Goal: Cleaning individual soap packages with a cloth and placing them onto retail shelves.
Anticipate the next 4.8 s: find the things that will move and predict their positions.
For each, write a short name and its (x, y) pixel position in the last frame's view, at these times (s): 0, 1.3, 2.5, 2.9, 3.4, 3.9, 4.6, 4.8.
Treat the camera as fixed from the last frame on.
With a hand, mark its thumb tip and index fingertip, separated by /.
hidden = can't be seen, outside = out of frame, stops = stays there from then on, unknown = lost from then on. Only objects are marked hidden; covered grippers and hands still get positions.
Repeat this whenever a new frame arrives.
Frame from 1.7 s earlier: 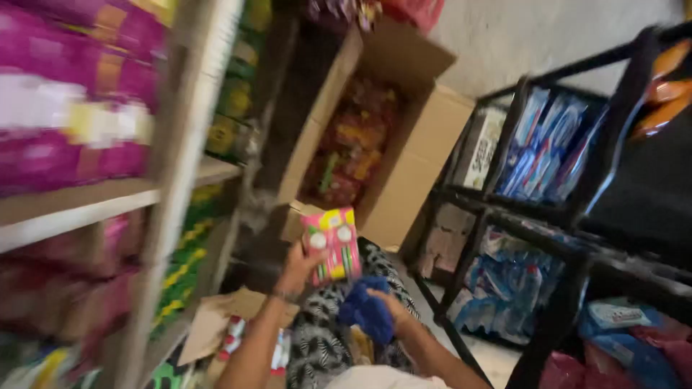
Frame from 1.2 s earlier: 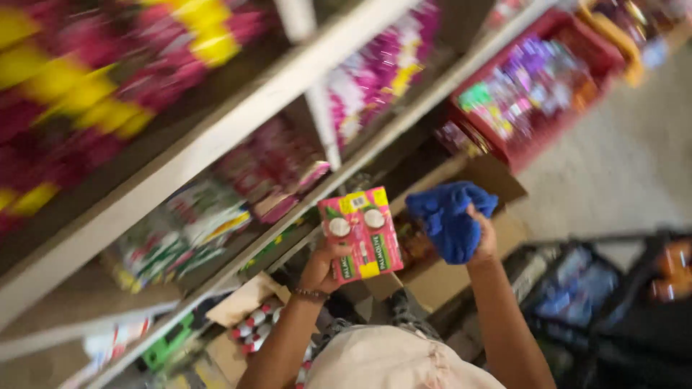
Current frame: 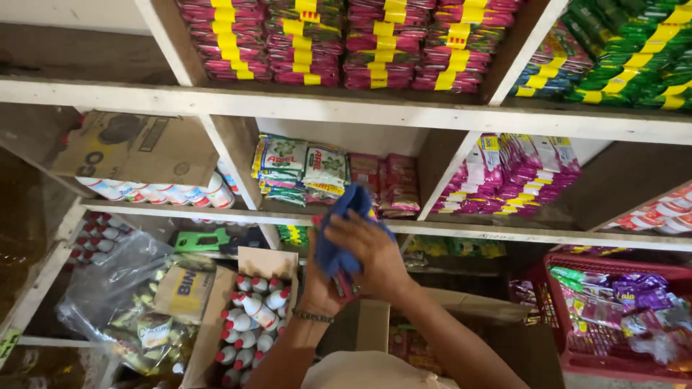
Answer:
pink Palmolive soap package: (344, 270) (360, 237) (335, 263) (362, 241) (360, 280) (333, 235) (345, 272) (331, 266)
blue cloth: (346, 227) (329, 277) (354, 270) (331, 305) (342, 206) (313, 296) (344, 213) (356, 218)
left hand: (311, 233)/(341, 223) (320, 246)/(345, 233) (316, 234)/(362, 234) (324, 247)/(349, 229) (320, 250)/(362, 237) (297, 238)/(319, 217) (306, 248)/(339, 229) (292, 248)/(327, 215)
right hand: (350, 267)/(330, 231) (326, 324)/(309, 284) (384, 301)/(368, 250) (341, 348)/(305, 325) (347, 224)/(341, 189) (319, 339)/(296, 305) (357, 228)/(343, 196) (368, 242)/(355, 208)

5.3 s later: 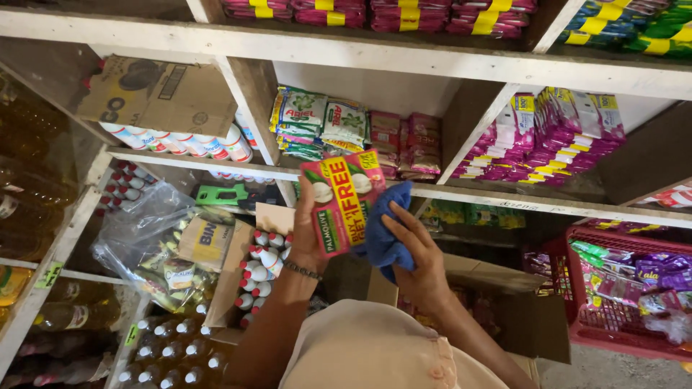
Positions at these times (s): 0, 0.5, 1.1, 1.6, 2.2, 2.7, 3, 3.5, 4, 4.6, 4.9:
pink Palmolive soap package: (346, 202) (354, 203) (341, 185) (359, 224) (373, 190) (391, 181) (373, 229) (372, 177) (383, 179) (344, 232) (331, 193)
blue cloth: (387, 229) (390, 200) (382, 217) (395, 187) (343, 235) (343, 206) (362, 157) (338, 205) (337, 195) (361, 193) (338, 236)
left hand: (296, 175)/(339, 161) (335, 191)/(369, 183) (310, 171)/(350, 162) (332, 184)/(381, 186) (309, 175)/(353, 200) (312, 184)/(350, 170) (310, 178)/(367, 169) (282, 171)/(341, 167) (293, 183)/(341, 170) (327, 207)/(346, 193) (294, 198)/(341, 198)
right hand: (396, 254)/(384, 221) (395, 237)/(381, 194) (385, 264)/(372, 219) (393, 240)/(372, 194) (346, 277)/(318, 246) (343, 250)/(318, 210) (365, 184)/(354, 141) (338, 249)/(320, 207) (342, 237)/(318, 200) (364, 218)/(355, 180) (339, 275)/(320, 238)

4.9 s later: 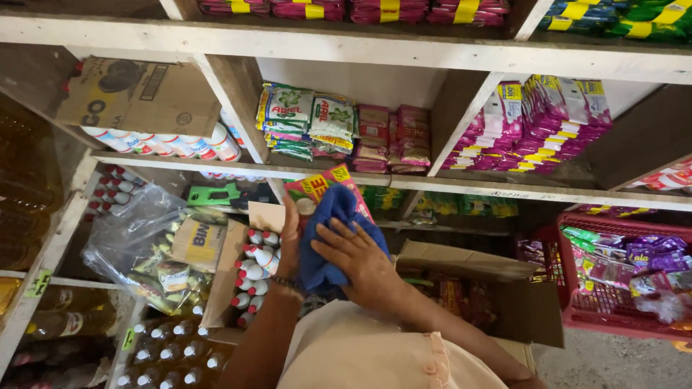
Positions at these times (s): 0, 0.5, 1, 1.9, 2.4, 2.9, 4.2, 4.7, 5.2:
pink Palmolive soap package: (324, 192) (364, 254) (340, 209) (355, 199) (354, 184) (329, 172) (354, 189) (349, 182) (355, 175)
blue cloth: (333, 236) (354, 198) (384, 218) (415, 227) (401, 231) (406, 233) (411, 168) (410, 165) (415, 153)
left hand: (288, 199)/(335, 197) (339, 222)/(357, 212) (315, 197)/(341, 182) (320, 186)/(337, 174) (310, 219)/(339, 184) (276, 182)/(305, 154) (287, 151)/(363, 145) (289, 143)/(370, 143) (293, 138)/(371, 136)
right hand: (336, 274)/(315, 238) (360, 221)/(347, 186) (375, 224)/(381, 193) (407, 225)/(405, 211) (409, 219)/(397, 208) (407, 239)/(414, 210) (412, 191)/(413, 156) (376, 218)/(401, 162) (402, 191)/(404, 150)

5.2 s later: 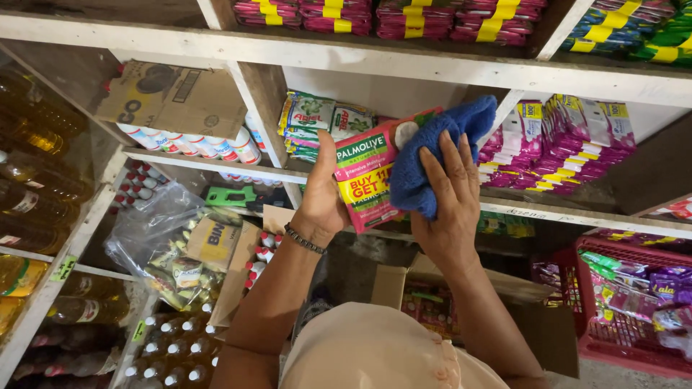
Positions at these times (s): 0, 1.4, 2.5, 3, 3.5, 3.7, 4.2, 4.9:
pink Palmolive soap package: (374, 173) (362, 207) (384, 275) (392, 251) (386, 256) (383, 232) (373, 217) (355, 215)
blue cloth: (435, 155) (391, 170) (375, 229) (399, 207) (389, 213) (416, 194) (427, 223) (362, 272)
left hand: (317, 133)/(392, 137) (333, 183)/(378, 170) (397, 263)/(393, 261) (396, 258)/(398, 232) (397, 258)/(399, 239) (384, 248)/(382, 216) (351, 210)/(357, 199) (320, 188)/(357, 180)
right hand: (419, 192)/(424, 151) (390, 209)/(381, 169) (377, 249)/(364, 221) (396, 214)/(399, 197) (388, 226)/(386, 203) (412, 200)/(414, 188) (417, 229)/(414, 203) (371, 295)/(356, 274)

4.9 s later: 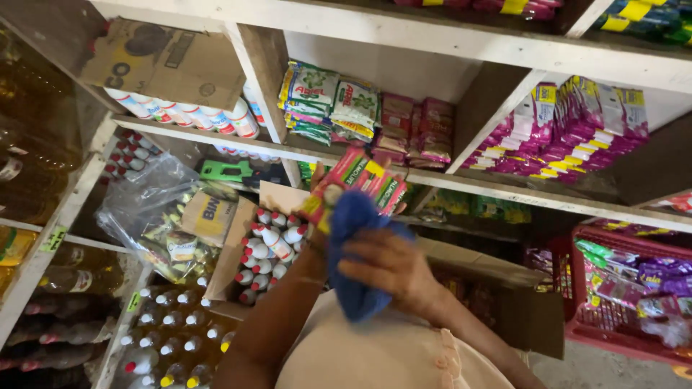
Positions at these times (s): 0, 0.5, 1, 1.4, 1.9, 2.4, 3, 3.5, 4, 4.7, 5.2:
pink Palmolive soap package: (355, 192) (351, 204) (378, 195) (354, 227) (373, 186) (347, 211) (359, 171) (359, 196) (404, 179) (398, 188) (397, 183)
blue cloth: (359, 254) (450, 188) (332, 227) (377, 172) (325, 222) (378, 157) (347, 228) (449, 147) (363, 199) (475, 182) (482, 155)
left hand: (318, 162)/(359, 155) (325, 155)/(368, 141) (345, 170)/(386, 156) (392, 209)/(385, 187) (329, 182)/(353, 155) (321, 173)/(355, 160) (310, 192)/(346, 178) (349, 172)/(383, 153) (311, 247)/(318, 200) (358, 178)/(377, 169) (354, 173)/(383, 162)
right hand: (367, 277)/(353, 256) (450, 195)/(457, 155) (342, 283)/(308, 241) (383, 184)/(381, 147) (338, 265)/(302, 235) (379, 185)/(370, 153) (350, 263)/(337, 237) (442, 155)/(461, 129) (339, 264)/(334, 204) (446, 188)/(462, 157) (467, 167)/(490, 142)

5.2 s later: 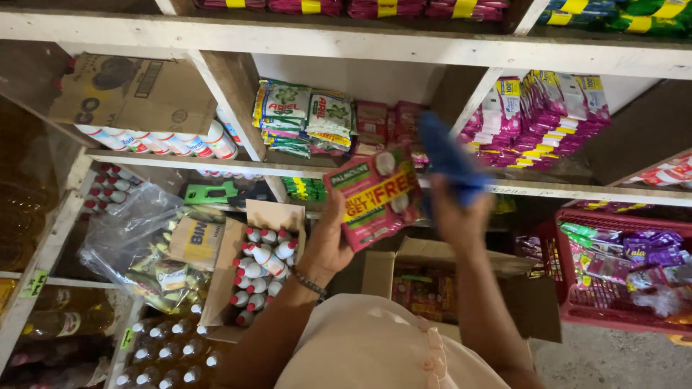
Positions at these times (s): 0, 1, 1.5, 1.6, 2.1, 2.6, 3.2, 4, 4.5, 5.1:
pink Palmolive soap package: (374, 198) (365, 205) (419, 184) (421, 192) (351, 218) (343, 177) (420, 43) outside outside outside
blue cloth: (450, 162) (390, 150) (363, 185) (367, 181) (386, 164) (394, 137) (536, 71) (479, 79) outside outside
left hand: (331, 193)/(359, 179) (325, 195)/(364, 178) (333, 206)/(358, 189) (332, 196)/(360, 176) (333, 194)/(350, 173) (342, 171)/(359, 155) (335, 51)/(384, 22) outside outside outside
right hand: (438, 175)/(455, 149) (374, 164)/(386, 134) (340, 241)/(330, 192) (346, 228)/(334, 182) (355, 192)/(370, 149) (363, 188)/(367, 139) (542, 53)/(552, 37) (477, 50)/(475, 36) outside outside

